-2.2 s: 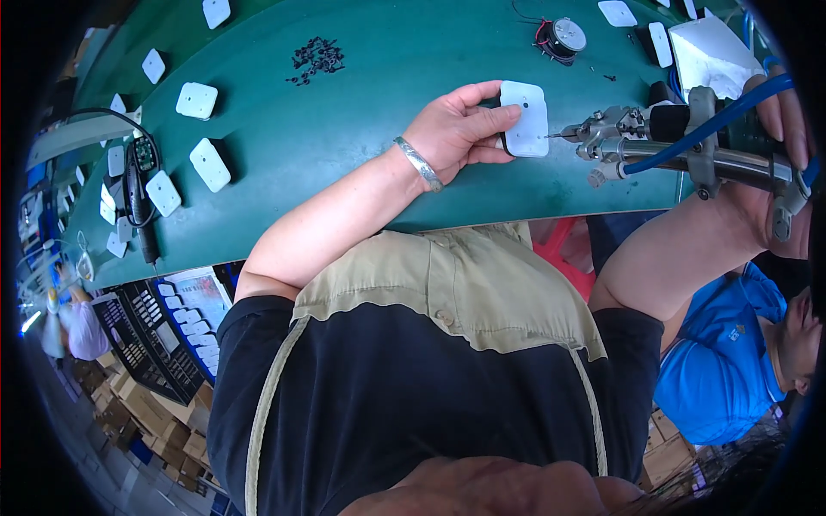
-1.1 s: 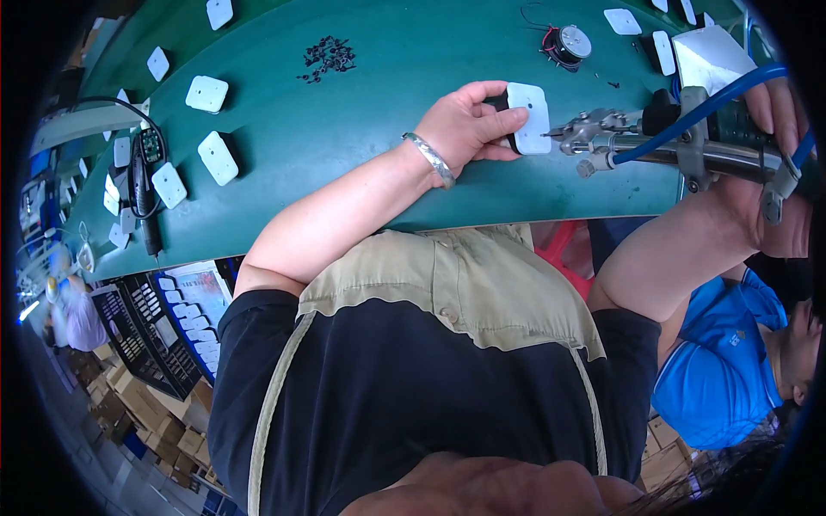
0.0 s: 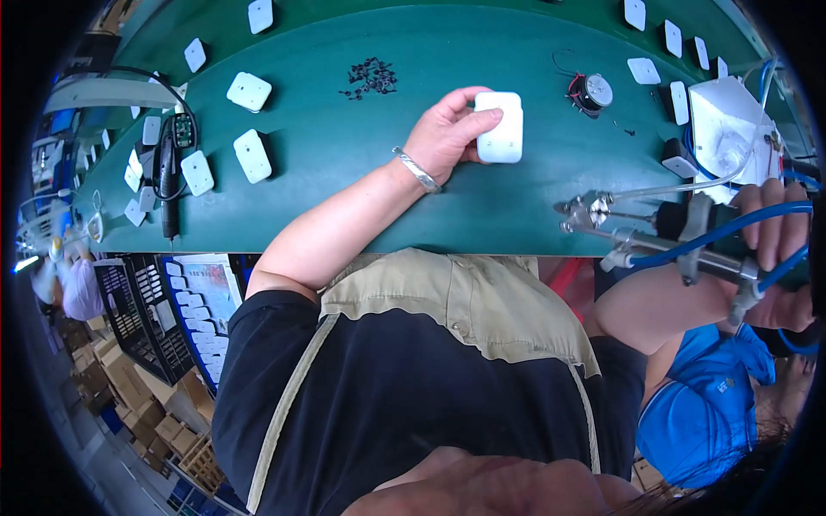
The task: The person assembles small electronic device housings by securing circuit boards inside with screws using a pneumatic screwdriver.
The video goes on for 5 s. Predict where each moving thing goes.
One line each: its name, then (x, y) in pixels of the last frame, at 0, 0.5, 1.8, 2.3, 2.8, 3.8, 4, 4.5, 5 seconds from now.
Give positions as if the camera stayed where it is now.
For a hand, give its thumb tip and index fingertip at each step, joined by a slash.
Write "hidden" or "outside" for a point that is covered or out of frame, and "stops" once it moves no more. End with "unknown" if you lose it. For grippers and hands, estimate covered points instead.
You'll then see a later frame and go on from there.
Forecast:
pneumatic screwdriver with blue hoses: (703, 236) (729, 232) (721, 188) (715, 177) (750, 176) (755, 134) stops
black device housing with white cover: (498, 126) outside outside stops
white housing cover: hidden outside (546, 61) (527, 200) (544, 177) (547, 186) (546, 184) (539, 178) (542, 163)
black housing with green circuit board: hidden outside (543, 63) (523, 200) (540, 178) (543, 187) (541, 184) (537, 175) (528, 156)
left hand: (504, 114)/(502, 96) outside (558, 52)/(551, 35) (537, 190)/(544, 177) (554, 177)/(556, 148) (553, 195)/(558, 154) (554, 192)/(555, 146) (540, 181)/(551, 143) (536, 180)/(555, 137)

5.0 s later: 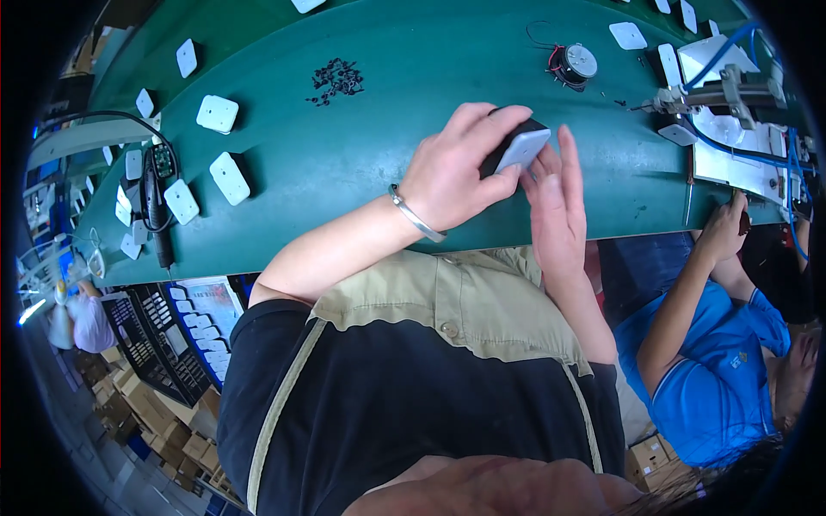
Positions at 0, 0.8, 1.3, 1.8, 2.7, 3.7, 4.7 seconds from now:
white housing cover: (523, 151) (536, 178) (533, 178) (542, 172) (510, 189) (508, 203) (505, 198)
black housing with green circuit board: (507, 144) (511, 168) (467, 131) (451, 130) stops
left hand: (518, 169)/(534, 121) (513, 210)/(535, 132) (474, 154)/(465, 102) (451, 181)/(445, 133) (514, 195)/(523, 165) (510, 210)/(526, 180) (505, 199)/(522, 177)
right hand: (554, 176)/(556, 134) (576, 144)/(509, 122) (576, 147)/(532, 128) (596, 156)/(561, 123) (544, 190)/(553, 179) (547, 204)/(539, 190) (542, 204)/(535, 190)

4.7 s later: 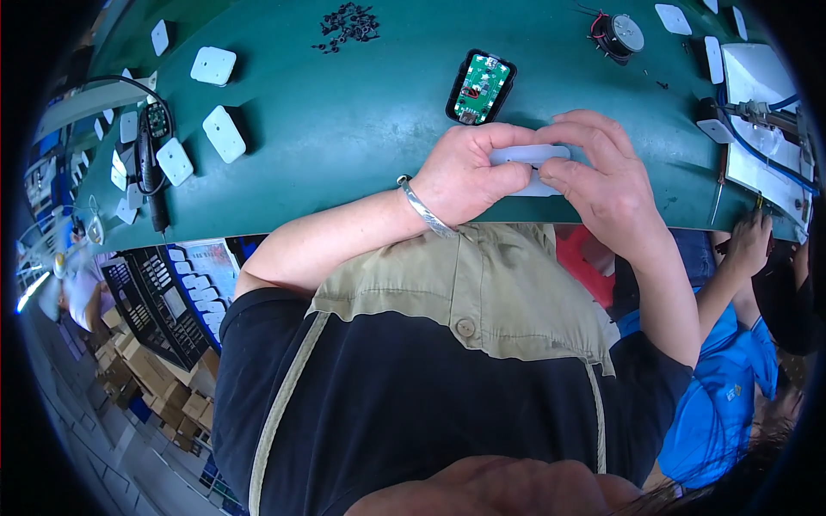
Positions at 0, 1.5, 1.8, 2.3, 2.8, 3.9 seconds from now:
white housing cover: (530, 169) (532, 141) (555, 144) (579, 143) (568, 140) (572, 130)
black housing with green circuit board: (480, 88) (480, 88) (480, 88) (480, 88) (488, 82) (540, 97)
left hand: (531, 170)/(551, 148) (531, 150)/(542, 122) (564, 149)/(580, 123) (580, 161)/(591, 124) (503, 119)/(474, 54) (556, 132)/(541, 50)
right hand: (572, 181)/(566, 164) (559, 159)/(572, 120) (604, 133)/(578, 96) (637, 129)/(602, 92) (623, 119)/(592, 85) (653, 135)/(579, 72)

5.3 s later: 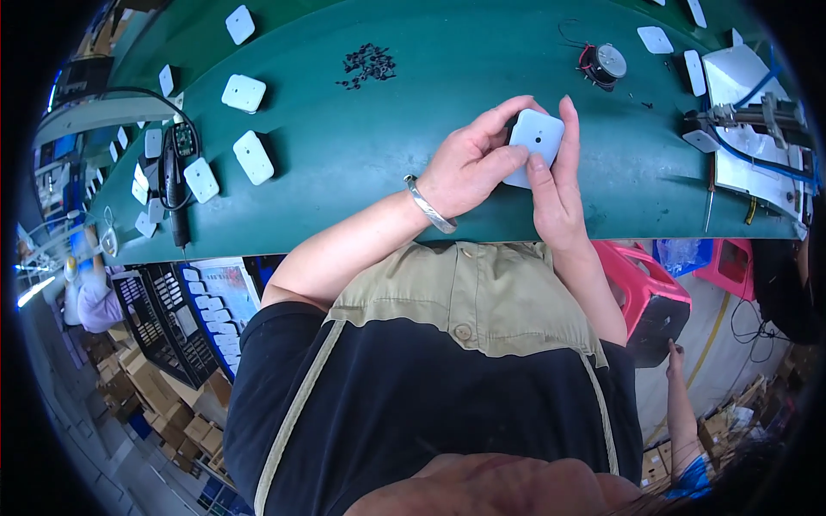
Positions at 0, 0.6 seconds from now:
white housing cover: (533, 147) (511, 148)
right hand: (545, 157)/(572, 103) (520, 164)/(555, 109)

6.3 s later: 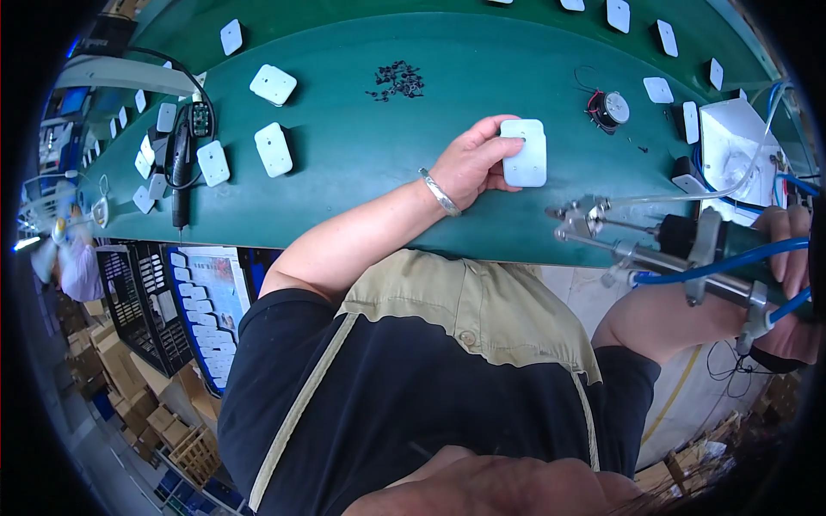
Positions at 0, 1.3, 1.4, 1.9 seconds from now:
pneumatic screwdriver with blue hoses: (710, 248) (720, 177) (719, 177) hidden
white housing cover: (523, 152) (332, 2) stops
black housing with green circuit board: (518, 154) (332, 6) stops
black device housing with white cover: hidden outside outside (536, 181)
left hand: (526, 142)/(529, 126) outside outside (551, 178)/(551, 160)

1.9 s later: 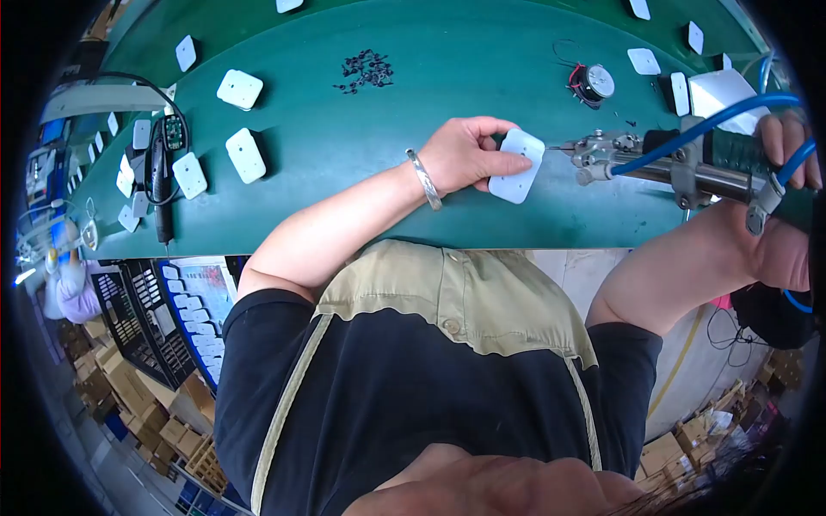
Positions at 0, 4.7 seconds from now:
black device housing with white cover: (516, 165) (455, 109)
left hand: (532, 161)/(531, 141) (459, 103)/(462, 78)

